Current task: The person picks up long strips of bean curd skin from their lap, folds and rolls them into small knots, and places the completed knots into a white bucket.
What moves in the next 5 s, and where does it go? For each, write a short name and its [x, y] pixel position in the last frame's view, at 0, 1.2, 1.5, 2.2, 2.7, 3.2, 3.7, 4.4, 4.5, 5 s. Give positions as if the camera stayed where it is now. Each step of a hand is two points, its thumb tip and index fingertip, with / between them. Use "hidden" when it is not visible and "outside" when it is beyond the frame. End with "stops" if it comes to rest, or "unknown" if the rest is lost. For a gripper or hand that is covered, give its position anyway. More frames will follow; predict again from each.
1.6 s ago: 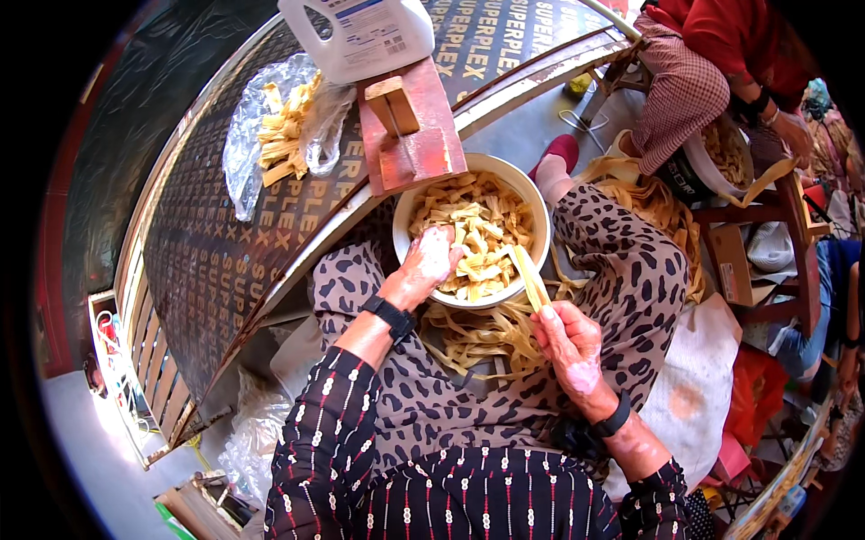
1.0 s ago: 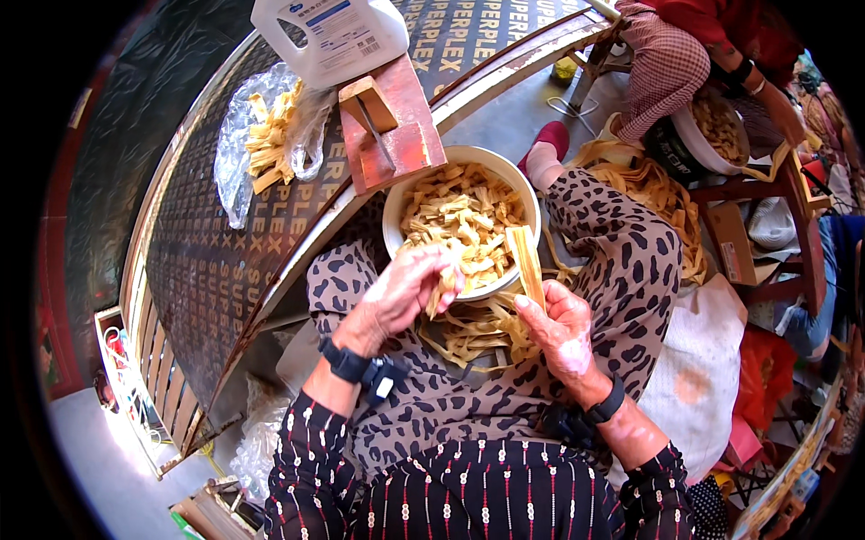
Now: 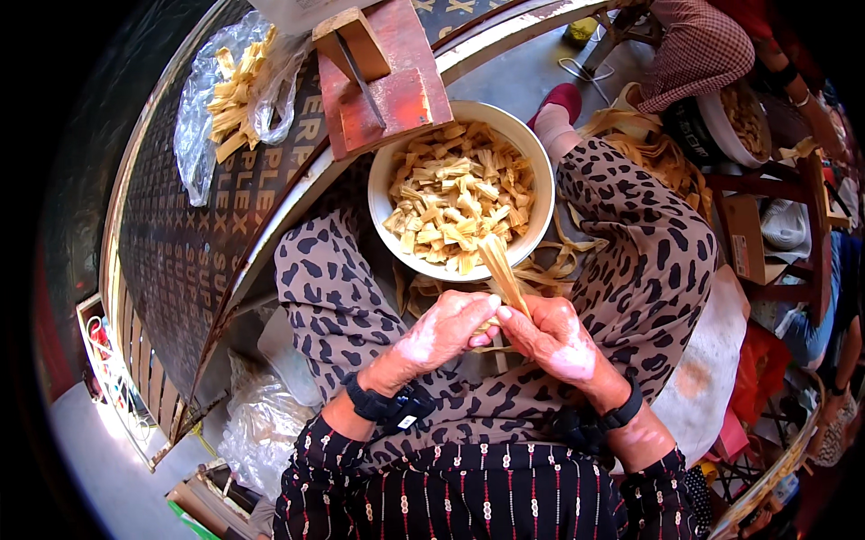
long strip of bean curd skin: [504, 277] [542, 249] [549, 245] [535, 252] [541, 245] [432, 311] [427, 417] [401, 381] [404, 375] [389, 419]
short piece of bean curd skin: [484, 325] [493, 283] [498, 277] [498, 294] hidden hidden hidden hidden hidden hidden
left hand: [498, 295]/[497, 327] [471, 261]/[488, 277] [471, 271]/[481, 294] [497, 309]/[503, 276] [455, 252]/[445, 218] [499, 360]/[503, 322] [397, 426]/[379, 424] [383, 426]/[366, 410] [396, 415]/[393, 388] [374, 453]/[362, 446]
right hand: [500, 309]/[513, 331] [524, 274]/[525, 303] [528, 270]/[526, 298] [521, 280]/[522, 308] [526, 270]/[515, 296] [482, 370]/[488, 363] [453, 417]/[458, 395] [420, 386]/[422, 379] [428, 389]/[422, 380] [401, 398]/[404, 399]

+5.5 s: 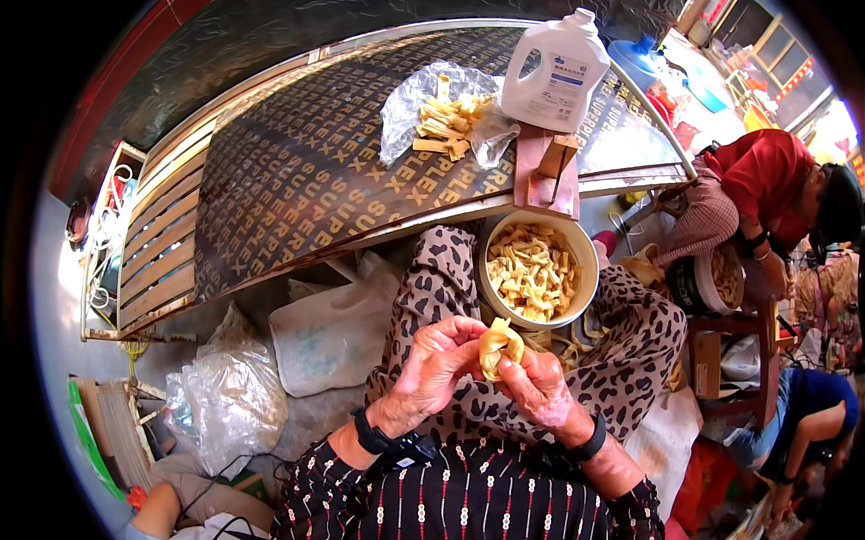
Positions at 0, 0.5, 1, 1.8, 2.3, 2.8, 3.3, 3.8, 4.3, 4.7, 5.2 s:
long strip of bean curd skin: [500, 348] [508, 338] [515, 356] [530, 359] [525, 376] [527, 364] [544, 362] [534, 315] [553, 202] [552, 196] [566, 293]
left hand: [479, 335]/[487, 327] [501, 351]/[513, 336] [500, 355]/[528, 347] [529, 350]/[538, 359] [506, 375]/[503, 380] [508, 384]/[527, 344] [550, 374]/[552, 354] [516, 299]/[508, 301] [539, 187]/[535, 194] [538, 182]/[534, 189] [527, 258]/[526, 225]
right hand: [504, 355]/[491, 350] [508, 351]/[502, 355] [520, 369]/[506, 357] [542, 371]/[549, 349] [552, 386]/[563, 369] [562, 374]/[560, 366] [567, 366]/[565, 363] [567, 325]/[562, 326] [572, 209]/[574, 221] [569, 204]/[571, 217] [577, 295]/[583, 309]

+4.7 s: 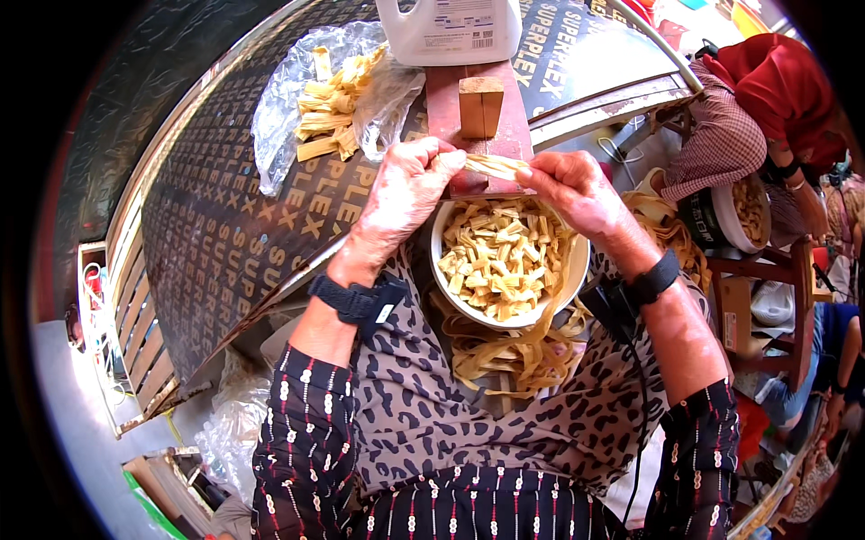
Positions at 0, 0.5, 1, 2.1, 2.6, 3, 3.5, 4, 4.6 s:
long strip of bean curd skin: [495, 166] [536, 307] [493, 424] [406, 419] [458, 371] [483, 378] [473, 387] [474, 381] [470, 401]
left hand: [466, 154]/[466, 163] [467, 276]/[461, 226] [471, 426]/[483, 412] [338, 404]/[347, 420] [448, 400]/[464, 383] [475, 410]/[478, 401] [444, 388]/[442, 360] [451, 375]/[455, 354] [466, 417]/[473, 400]
right hand: [522, 173]/[531, 188] [550, 310]/[563, 323] [502, 428]/[510, 421] [458, 437]/[456, 424] [470, 399]/[469, 397] [483, 386]/[466, 394] [487, 392]/[464, 377] [479, 393]/[467, 381] [481, 410]/[478, 410]

